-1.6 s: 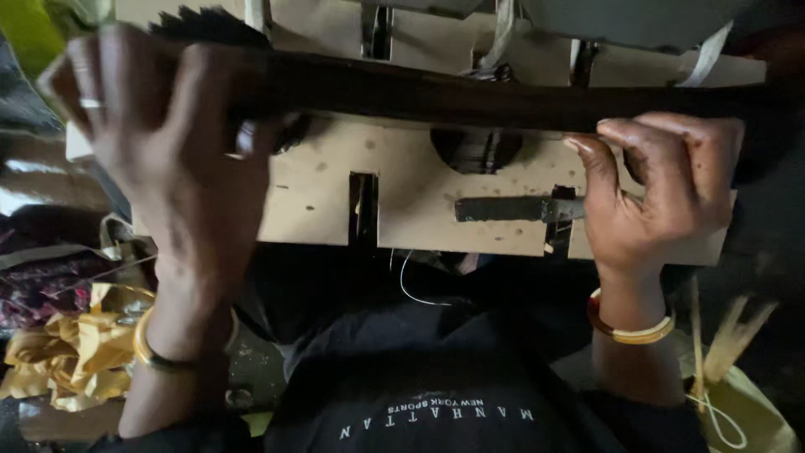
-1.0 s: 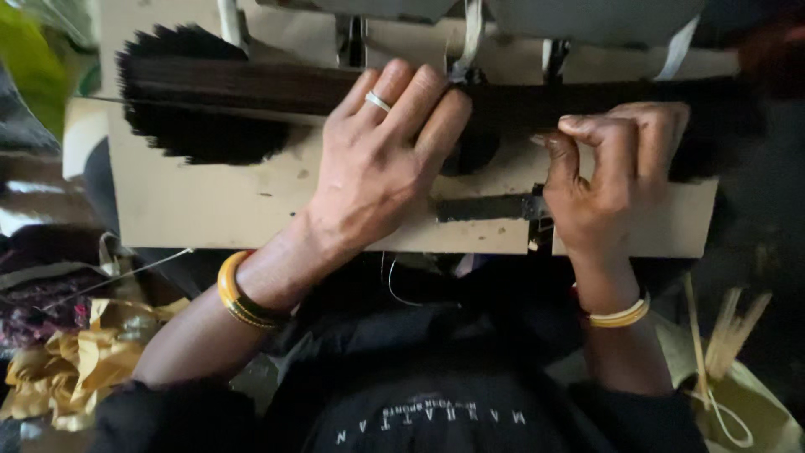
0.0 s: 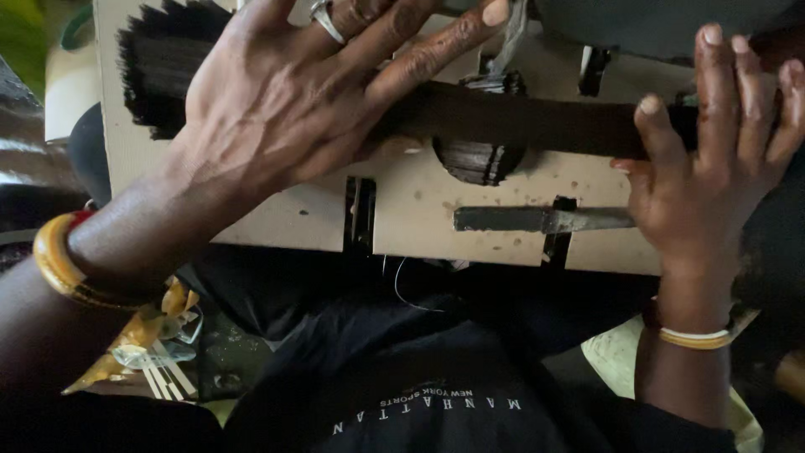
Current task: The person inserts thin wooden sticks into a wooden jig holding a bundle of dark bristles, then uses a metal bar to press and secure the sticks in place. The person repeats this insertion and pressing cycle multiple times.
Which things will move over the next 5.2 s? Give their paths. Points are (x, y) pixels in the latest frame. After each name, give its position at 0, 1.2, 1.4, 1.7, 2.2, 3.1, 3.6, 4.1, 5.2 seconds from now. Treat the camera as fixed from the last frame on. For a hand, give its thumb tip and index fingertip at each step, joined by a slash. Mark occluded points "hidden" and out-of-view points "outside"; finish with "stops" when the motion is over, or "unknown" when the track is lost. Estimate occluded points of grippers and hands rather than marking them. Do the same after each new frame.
long flat tapered metal blade: (402, 143) (447, 62) (447, 62) (428, 156) (456, 135) (492, 123) (464, 112) (489, 120) (460, 129)
left hand: (408, 132)/(451, 35) outside outside (444, 129)/(537, 94) (466, 142)/(507, 98) (505, 120)/(560, 79) (442, 101)/(455, 104) (448, 118)/(470, 96) (360, 135)/(369, 15)

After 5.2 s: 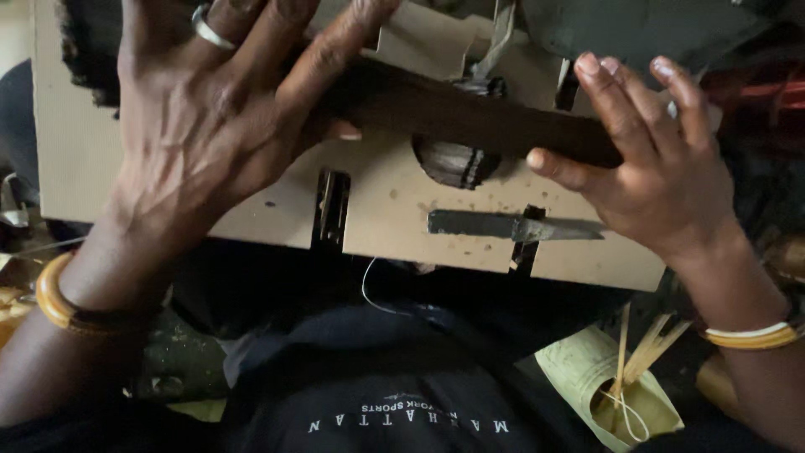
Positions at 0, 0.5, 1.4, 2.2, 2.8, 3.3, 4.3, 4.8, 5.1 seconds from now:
long flat tapered metal blade: (434, 142) (460, 100) (460, 100) (347, 138) (340, 114) (389, 116) (360, 83) (367, 84) (345, 87)
left hand: (334, 140)/(350, 22) outside unknown
right hand: (565, 167)/(524, 153) (564, 3)/outside (591, 20)/outside (482, 220)/(494, 204) (485, 175)/(504, 159) (508, 205)/(516, 201) (486, 145)/(506, 139) (499, 148)/(519, 129) (515, 136)/(551, 104)

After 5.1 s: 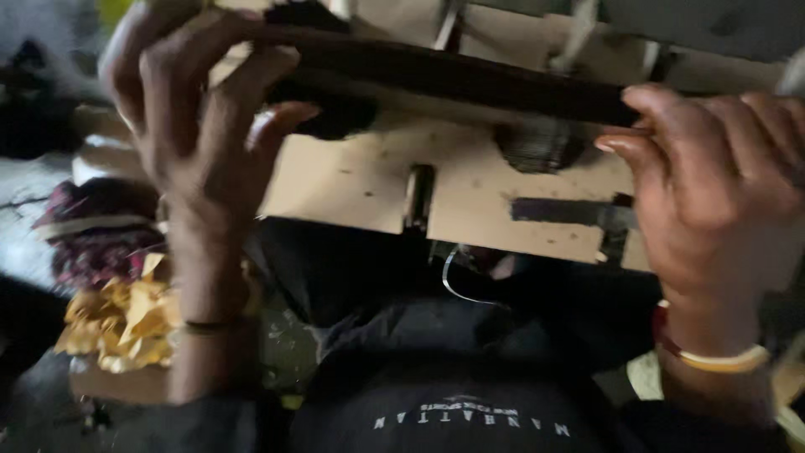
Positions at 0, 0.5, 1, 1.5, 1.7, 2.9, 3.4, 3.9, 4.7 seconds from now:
long flat tapered metal blade: (440, 111) (441, 120) (407, 114) (476, 98) (473, 105) (510, 101) (510, 101) (510, 101) (503, 153)
left hand: (322, 111)/(280, 58) (322, 111)/(304, 87) (541, 134)/(570, 107) (463, 83)/outside (447, 112)/outside unknown
right hand: (609, 147)/(653, 112) (651, 144)/(688, 137) (643, 145)/(682, 151) (640, 131)/(727, 62) (647, 142)/(691, 58) (725, 107)/outside outside unknown

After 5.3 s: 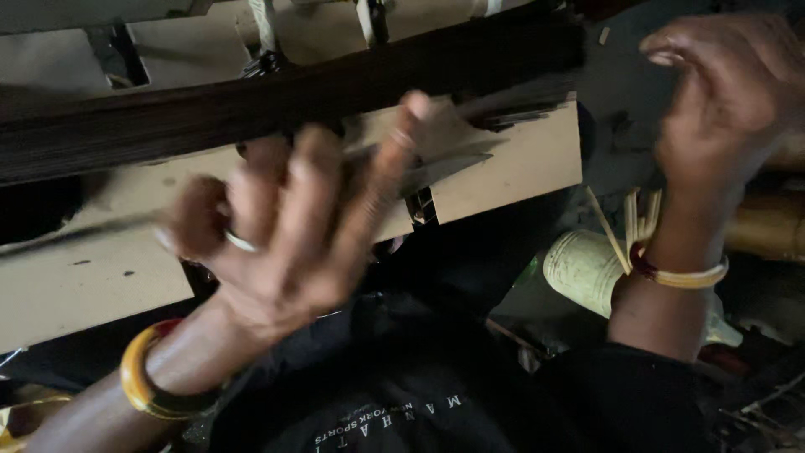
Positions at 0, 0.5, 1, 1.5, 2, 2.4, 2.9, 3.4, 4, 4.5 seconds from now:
long flat tapered metal blade: (333, 145) (336, 127) (352, 117) (351, 108) (348, 123) (362, 128) (353, 115) (310, 124) (269, 145) (231, 142)
left hand: (344, 157)/(398, 108) (275, 147)/(304, 79) (281, 158)/(303, 87) (288, 147)/(309, 76) (312, 128)/(340, 90) (313, 151)/(340, 122) (294, 124)/(328, 82) (249, 140)/(256, 124) (239, 162)/(232, 142) (180, 147)/(93, 42)
right hand: (660, 43)/(642, 48) (657, 91)/(694, 56) (566, 86)/(557, 100) (562, 89)/(561, 103) (562, 88)/(560, 105) (562, 90)/(563, 109) (560, 86)/(555, 98) (609, 56)/(600, 42) (573, 66)/(568, 57) (483, 120)/(480, 24)

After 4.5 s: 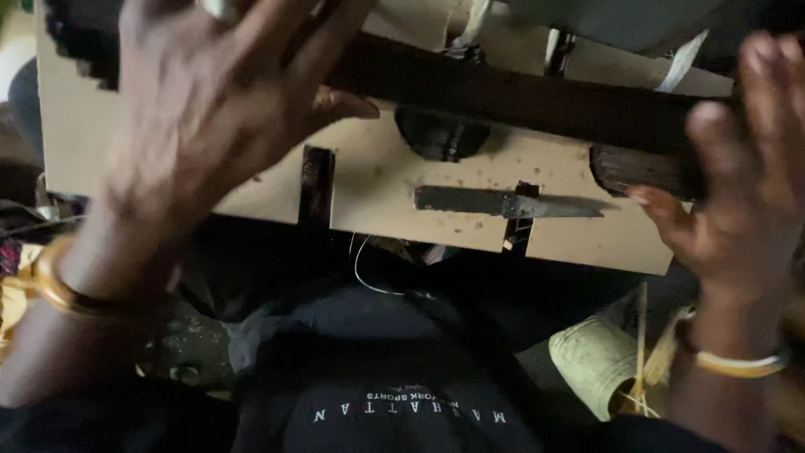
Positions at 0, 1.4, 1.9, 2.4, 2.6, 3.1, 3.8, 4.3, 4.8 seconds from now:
long flat tapered metal blade: (421, 115) (445, 99) (445, 99) (445, 99) (389, 99) (355, 159) (340, 95) (380, 115) (373, 120)
left hand: (371, 99)/outside outside outside outside (450, 166)/(496, 138) (59, 65)/(3, 69) outside (111, 64)/(85, 43) (116, 71)/(86, 59)
right hand: (632, 188)/(688, 107) outside outside outside (581, 187)/(638, 144) (510, 237)/(521, 225) (509, 166)/(510, 167) (502, 197)/(507, 197) (499, 199)/(513, 202)

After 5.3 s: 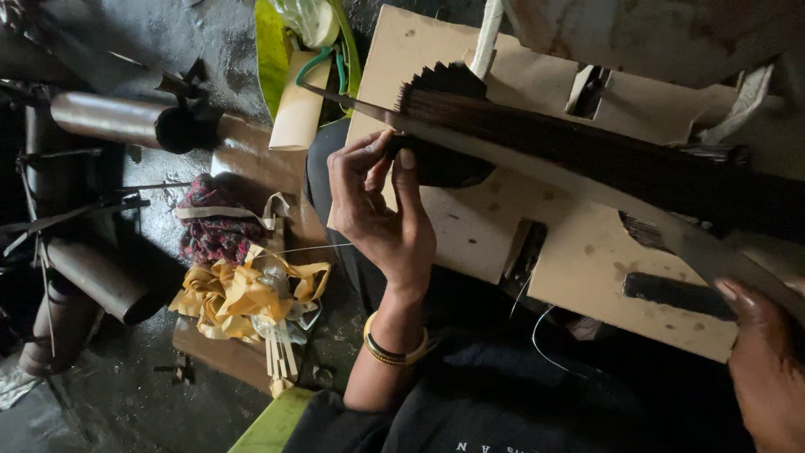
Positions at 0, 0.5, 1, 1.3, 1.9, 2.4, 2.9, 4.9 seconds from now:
long flat tapered metal blade: (566, 180) (572, 187) (580, 184) (576, 184) (561, 178) (619, 177) (596, 191) (760, 212)
left hand: (401, 148)/(384, 139) (408, 148)/(387, 140) (432, 139)/(390, 125) (457, 159)/(420, 151) (682, 218)/(725, 191) (573, 165)/(684, 74) (595, 212)/(706, 79) (698, 152)/(720, 91)
right hand: (739, 298)/(735, 300) (752, 277)/(747, 273) (777, 256)/outside (803, 250)/outside outside outside outside outside

